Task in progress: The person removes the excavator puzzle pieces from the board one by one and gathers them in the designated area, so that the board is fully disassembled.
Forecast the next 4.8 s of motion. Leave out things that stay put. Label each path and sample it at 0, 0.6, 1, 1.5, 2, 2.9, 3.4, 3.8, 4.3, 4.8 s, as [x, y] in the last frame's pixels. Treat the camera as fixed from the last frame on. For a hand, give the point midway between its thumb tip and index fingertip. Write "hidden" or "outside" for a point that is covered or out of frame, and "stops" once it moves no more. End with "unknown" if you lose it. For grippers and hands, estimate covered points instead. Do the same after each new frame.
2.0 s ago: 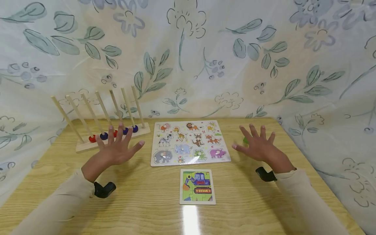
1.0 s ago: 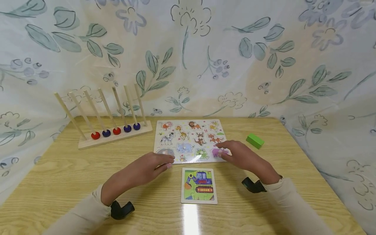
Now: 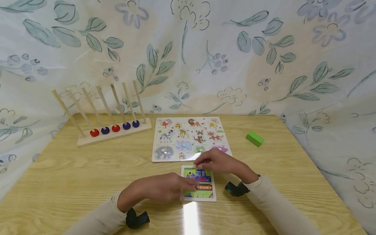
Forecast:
green jigsaw corner piece with excavator arm joint: [189, 172] [189, 172] [189, 172] [188, 172] [188, 172] [188, 172] [189, 171] [194, 169] [206, 168] [218, 170]
right hand: [198, 167] [191, 168] [190, 168] [188, 169] [188, 167] [188, 167] [190, 167] [196, 164] [208, 164] [219, 165]

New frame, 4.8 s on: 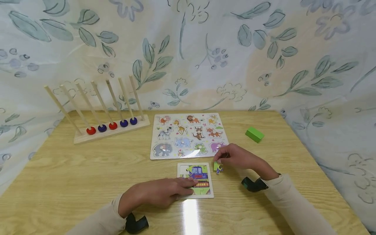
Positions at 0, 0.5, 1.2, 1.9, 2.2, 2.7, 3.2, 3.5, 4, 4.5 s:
right hand: [218, 162] [218, 165] [207, 166] [190, 170] [190, 170] [189, 172] [189, 171] [189, 169] [189, 167] [193, 166]

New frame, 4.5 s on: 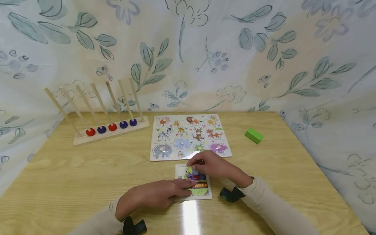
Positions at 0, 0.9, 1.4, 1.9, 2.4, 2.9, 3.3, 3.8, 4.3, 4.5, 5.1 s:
green and blue jigsaw edge piece with cab window: [193, 170] [213, 167] [220, 167] [226, 167] [229, 168] [230, 170] [230, 171] [230, 171] hidden hidden hidden
right hand: [192, 168] [213, 162] [221, 163] [226, 163] [229, 164] [229, 166] [229, 162] [217, 166] [205, 172] [201, 174] [199, 175]

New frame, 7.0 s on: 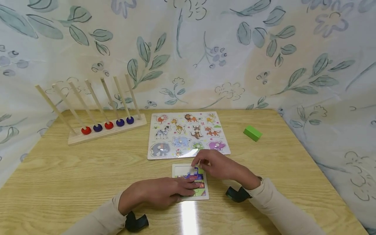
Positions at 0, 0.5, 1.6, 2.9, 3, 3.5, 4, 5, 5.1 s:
green and blue jigsaw corner piece with cab rear: [196, 170] [198, 172] [217, 167] [237, 165] [237, 166] [241, 166] stops
right hand: [197, 168] [197, 171] [218, 164] [238, 161] [239, 162] [241, 163] [241, 164] [229, 164] [225, 167]

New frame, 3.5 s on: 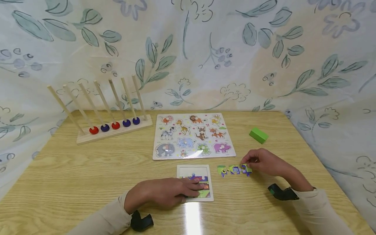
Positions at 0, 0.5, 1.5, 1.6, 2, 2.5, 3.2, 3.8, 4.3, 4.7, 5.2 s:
left hand: [196, 197] [196, 197] [195, 185] [193, 184] [186, 183] stops
right hand: [246, 166] [247, 166] [234, 166] [230, 169] [212, 179] [198, 181] [192, 179] [192, 179] [189, 181] [189, 181] [193, 179]

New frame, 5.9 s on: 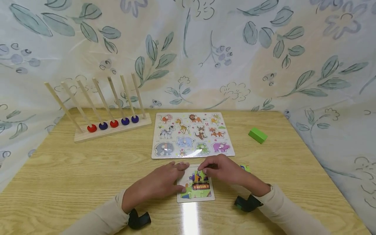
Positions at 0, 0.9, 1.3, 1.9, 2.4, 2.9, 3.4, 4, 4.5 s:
green jigsaw piece with orange bucket: [200, 176] [219, 180] [223, 180] [223, 180] [223, 183] [223, 183] hidden hidden hidden
left hand: [187, 182] [189, 190] [187, 194] [186, 193] [187, 191] stops
right hand: [202, 172] [223, 176] [226, 177] [227, 177] [223, 177] [209, 177] [199, 178] [197, 178] [194, 177]

